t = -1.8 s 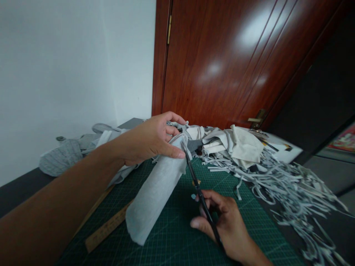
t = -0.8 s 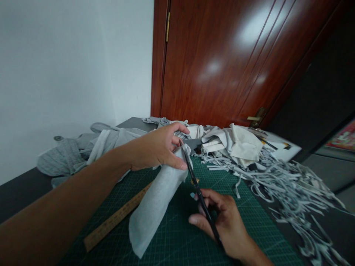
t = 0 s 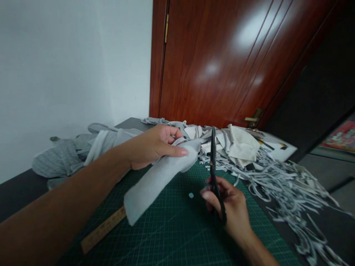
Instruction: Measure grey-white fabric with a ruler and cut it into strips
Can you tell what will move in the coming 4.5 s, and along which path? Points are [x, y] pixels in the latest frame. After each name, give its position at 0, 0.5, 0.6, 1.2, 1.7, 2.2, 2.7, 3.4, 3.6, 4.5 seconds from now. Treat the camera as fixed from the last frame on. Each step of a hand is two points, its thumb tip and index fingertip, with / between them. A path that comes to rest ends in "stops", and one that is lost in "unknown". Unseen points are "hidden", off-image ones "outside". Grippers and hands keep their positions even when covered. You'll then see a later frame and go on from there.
black scissors: [214, 174] [233, 197] [222, 184] [233, 199] [236, 171] [232, 175] [236, 174] [236, 168] [233, 167] [204, 182]
grey-white fabric piece: [162, 174] [215, 198] [209, 198] [207, 194] [208, 186] [213, 189] [207, 185] [203, 195] [203, 198] [176, 142]
left hand: [193, 157]/[186, 149] [221, 144]/[208, 145] [213, 147]/[204, 147] [200, 144]/[200, 144] [205, 199]/[201, 179] [200, 213]/[199, 184] [211, 200]/[208, 188] [197, 211]/[198, 189] [196, 206]/[198, 195] [178, 139]/[174, 128]
right hand: [198, 193]/[205, 184] [219, 175]/[210, 192] [216, 182]/[208, 189] [220, 179]/[201, 194] [222, 175]/[219, 173] [219, 172]/[212, 172] [221, 171]/[212, 168] [218, 174]/[223, 175] [213, 178]/[221, 175] [199, 212]/[196, 191]

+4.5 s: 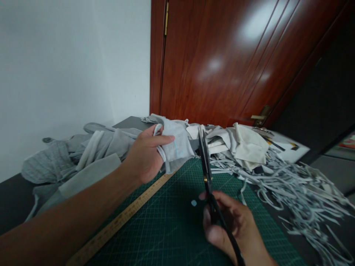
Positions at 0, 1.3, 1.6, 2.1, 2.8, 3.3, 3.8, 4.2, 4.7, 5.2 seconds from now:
black scissors: [210, 192] [197, 203] [198, 202] [198, 203] stops
grey-white fabric piece: [176, 145] [188, 152] [190, 155] [188, 155] [190, 156] [191, 157] [192, 160] [192, 161] [191, 161] [194, 165]
left hand: [179, 141]/[175, 128] [188, 149]/[183, 136] [188, 153]/[184, 140] [187, 153]/[183, 140] [187, 155]/[182, 141] [186, 152]/[183, 141] [187, 158]/[186, 144] [188, 162]/[187, 146] [187, 163]/[185, 146] [189, 172]/[187, 158]
right hand: [206, 234]/[200, 201] [200, 251]/[188, 211] [202, 246]/[191, 209] [198, 248]/[190, 219] [189, 244]/[190, 226] [187, 249]/[189, 223] [200, 255]/[190, 226] [196, 251]/[191, 227] [182, 254]/[189, 230] [193, 250]/[190, 226]

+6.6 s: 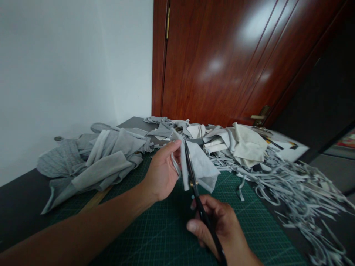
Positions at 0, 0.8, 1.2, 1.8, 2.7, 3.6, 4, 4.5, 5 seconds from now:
grey-white fabric piece: [196, 164] [187, 151] [188, 163] [184, 158] [186, 156] [185, 161] [187, 162] [190, 163] [194, 164]
left hand: [183, 141]/[183, 150] [181, 142]/[178, 137] [184, 152]/[185, 150] [182, 154]/[182, 151] [183, 150]/[183, 149] [189, 145]/[180, 145] [188, 143]/[181, 147] [192, 149]/[182, 150] [198, 155]/[186, 159]
right hand: [183, 229]/[190, 217] [182, 229]/[189, 218] [183, 236]/[193, 223] [179, 236]/[196, 227] [183, 232]/[192, 220] [183, 233]/[192, 222] [184, 236]/[189, 213] [182, 234]/[189, 218] [192, 235]/[191, 215]

